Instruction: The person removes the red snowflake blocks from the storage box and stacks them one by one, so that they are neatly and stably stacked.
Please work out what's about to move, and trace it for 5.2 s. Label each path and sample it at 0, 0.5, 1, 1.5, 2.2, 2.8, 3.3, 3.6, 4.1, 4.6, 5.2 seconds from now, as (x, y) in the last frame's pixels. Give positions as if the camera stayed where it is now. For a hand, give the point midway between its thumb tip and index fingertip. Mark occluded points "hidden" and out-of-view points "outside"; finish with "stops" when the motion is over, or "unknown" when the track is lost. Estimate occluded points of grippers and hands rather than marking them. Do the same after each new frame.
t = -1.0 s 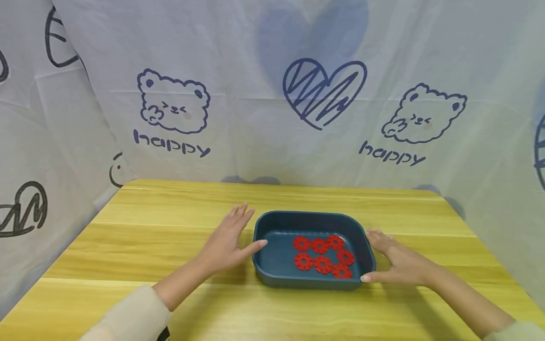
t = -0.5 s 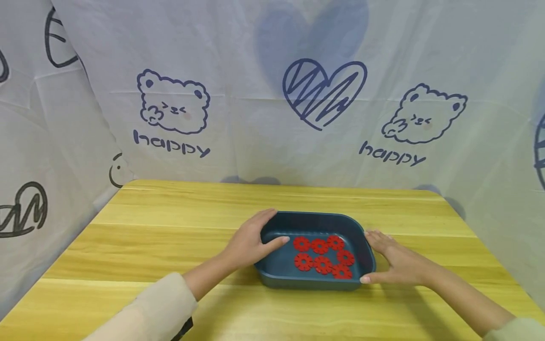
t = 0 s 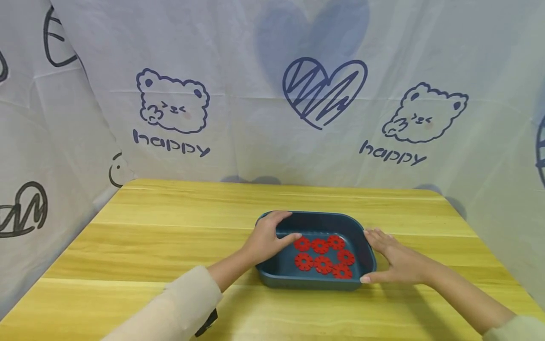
red snowflake block: (302, 244) (302, 244) (302, 244) (303, 245) (304, 242) (308, 238) (301, 230) (294, 230) (281, 227) (269, 231) (248, 235)
left hand: (294, 221) (302, 223) (295, 237) (295, 242) (296, 240) (301, 234) (293, 229) (286, 230) (273, 229) (262, 232) (241, 236)

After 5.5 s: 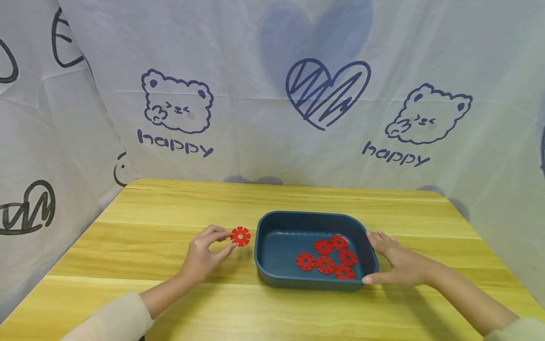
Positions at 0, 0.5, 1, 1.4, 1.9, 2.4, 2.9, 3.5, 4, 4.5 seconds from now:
red snowflake block: (240, 237) (226, 247) (224, 257) stops
left hand: (234, 238) (221, 247) (219, 257) (218, 258) (218, 257) (218, 246) (230, 224) (259, 221) (276, 221) (293, 229)

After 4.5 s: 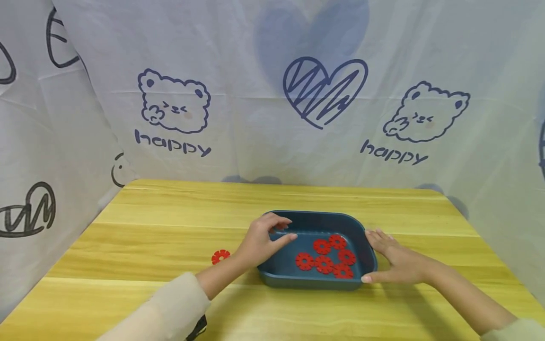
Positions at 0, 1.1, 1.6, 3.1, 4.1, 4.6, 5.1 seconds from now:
red snowflake block: (304, 261) (304, 261) (305, 261) (300, 255) (295, 262) (294, 263) (290, 253)
left hand: (291, 228) (304, 247) (298, 256) (295, 249) (283, 257) (282, 257) (283, 248)

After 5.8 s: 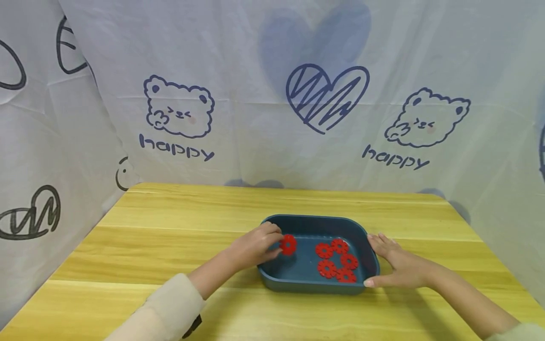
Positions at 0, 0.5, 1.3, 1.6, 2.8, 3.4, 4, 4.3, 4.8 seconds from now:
red snowflake block: (288, 244) (278, 242) (257, 239) (247, 238) (224, 260) stops
left hand: (280, 241) (270, 240) (249, 238) (240, 238) (220, 257) stops

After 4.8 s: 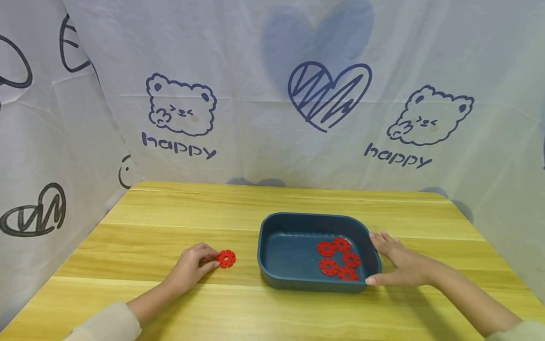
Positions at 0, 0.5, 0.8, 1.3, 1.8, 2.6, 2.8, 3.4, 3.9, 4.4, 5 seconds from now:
left hand: (221, 256) (221, 256) (221, 256) (223, 239) (241, 221) (280, 224) (289, 224) (312, 224) (326, 226) (328, 228) (321, 242)

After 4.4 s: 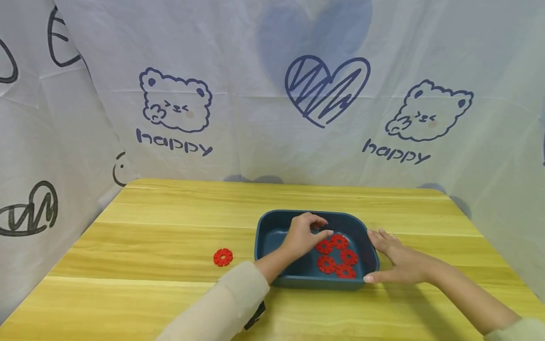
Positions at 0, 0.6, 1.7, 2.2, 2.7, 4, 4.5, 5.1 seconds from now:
red snowflake block: (324, 246) (324, 246) (324, 246) (322, 243) (326, 242) (306, 232) (297, 235) (279, 233)
left hand: (326, 225) (319, 239) (314, 247) (313, 243) (319, 238) (300, 232) (290, 235) (274, 234)

